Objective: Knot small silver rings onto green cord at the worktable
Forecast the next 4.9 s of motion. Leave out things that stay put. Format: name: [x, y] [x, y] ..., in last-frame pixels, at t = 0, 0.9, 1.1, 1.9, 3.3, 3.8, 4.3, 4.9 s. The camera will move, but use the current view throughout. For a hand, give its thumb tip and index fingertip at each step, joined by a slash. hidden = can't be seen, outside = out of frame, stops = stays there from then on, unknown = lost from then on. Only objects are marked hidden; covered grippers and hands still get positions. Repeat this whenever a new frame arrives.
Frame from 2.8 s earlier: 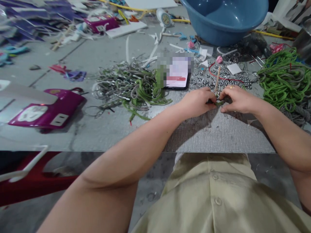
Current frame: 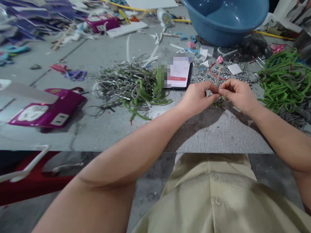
left hand: [215, 95]/[217, 95] [212, 99]/[213, 102] [212, 100]/[214, 104] [213, 104]/[215, 108] [216, 104]/[219, 93] [221, 111]/[213, 92] [220, 110]/[210, 89] [217, 94]/[218, 96]
right hand: [216, 92]/[220, 92] [217, 107]/[215, 105] [219, 107]/[217, 106] [222, 105]/[219, 104] [223, 102]/[219, 103] [222, 105]/[219, 94] [221, 106]/[227, 89] [227, 99]/[222, 93]

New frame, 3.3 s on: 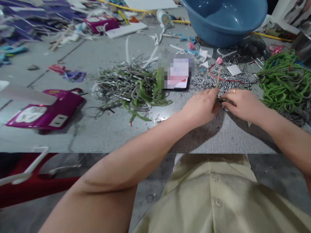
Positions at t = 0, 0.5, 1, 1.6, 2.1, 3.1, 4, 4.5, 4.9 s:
left hand: [216, 105]/[219, 94] [221, 112]/[213, 92] [219, 111]/[210, 90] [217, 95]/[218, 97] [220, 115]/[218, 111] [213, 118]/[212, 114] [217, 105]/[214, 104] [214, 107]/[213, 108] [215, 107]/[213, 108]
right hand: [223, 103]/[219, 103] [221, 106]/[219, 95] [221, 107]/[227, 90] [227, 100]/[221, 93] [224, 104]/[222, 95] [222, 106]/[229, 92] [227, 101]/[224, 104] [232, 103]/[224, 102] [225, 107]/[224, 105]

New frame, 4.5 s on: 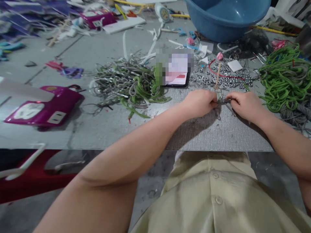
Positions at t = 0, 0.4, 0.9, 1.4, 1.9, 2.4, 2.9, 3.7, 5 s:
left hand: [214, 104]/[212, 105] [215, 104]/[213, 105] [212, 108]/[210, 111] [216, 105]/[212, 107] [207, 102]/[214, 102] [214, 106]/[211, 104] [210, 108]/[209, 112] [212, 109]/[209, 112] [208, 102]/[214, 102]
right hand: [233, 100]/[224, 99] [225, 104]/[225, 102] [228, 110]/[230, 113] [225, 103]/[224, 103] [228, 101]/[224, 102] [227, 106]/[227, 106] [230, 114]/[235, 116] [230, 114]/[235, 117] [229, 103]/[223, 102]

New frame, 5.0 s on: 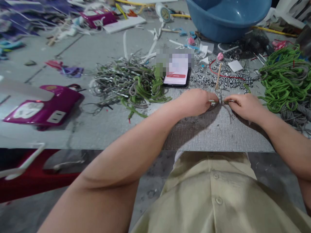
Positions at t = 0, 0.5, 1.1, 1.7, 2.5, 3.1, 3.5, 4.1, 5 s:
left hand: [208, 102]/[214, 102] [210, 106]/[210, 108] [212, 104]/[210, 105] [205, 103]/[216, 104] [203, 92]/[211, 93] [209, 95]/[214, 97] [210, 96]/[216, 98] [213, 102]/[218, 108] [210, 99]/[218, 101]
right hand: [229, 103]/[223, 102] [227, 109]/[228, 111] [226, 105]/[226, 106] [230, 106]/[220, 103] [225, 96]/[221, 92] [229, 95]/[227, 97] [232, 92]/[230, 92] [223, 107]/[222, 107] [223, 104]/[221, 105]

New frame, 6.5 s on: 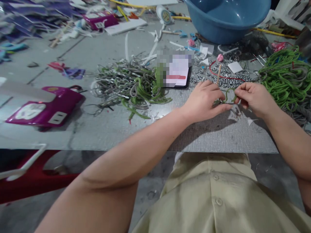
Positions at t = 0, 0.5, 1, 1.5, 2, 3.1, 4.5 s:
green cord with silver rings: [227, 100] [227, 98] [225, 100] [225, 104] [225, 103] [222, 104] [223, 105]
left hand: [230, 106]/[223, 103] [223, 100]/[223, 104] [222, 98]/[219, 106] [217, 108]/[217, 111] stops
right hand: [229, 90]/[237, 96] [231, 91]/[233, 91] [227, 101]/[223, 103] [228, 109]/[226, 112] [228, 103]/[226, 106] [226, 108]/[226, 111] [224, 110]/[222, 108]

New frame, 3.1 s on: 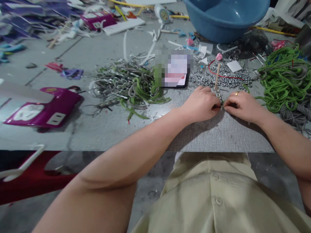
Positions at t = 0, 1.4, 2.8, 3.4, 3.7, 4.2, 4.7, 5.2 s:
green cord with silver rings: [222, 104] [223, 105] [210, 103] [214, 105] [217, 105] [219, 103] [222, 100] [227, 102]
left hand: [216, 109]/[215, 110] [217, 109]/[216, 110] [192, 104]/[192, 107] [218, 95]/[216, 102] [220, 93]/[219, 100] [216, 97]/[217, 101] [222, 103]/[231, 94] [218, 97]/[223, 101]
right hand: [225, 108]/[225, 111] [223, 110]/[221, 107] [214, 120]/[206, 114] [215, 118]/[210, 116] [216, 106]/[223, 109] [225, 101]/[226, 106] [227, 100]/[228, 104] [227, 91]/[229, 102]

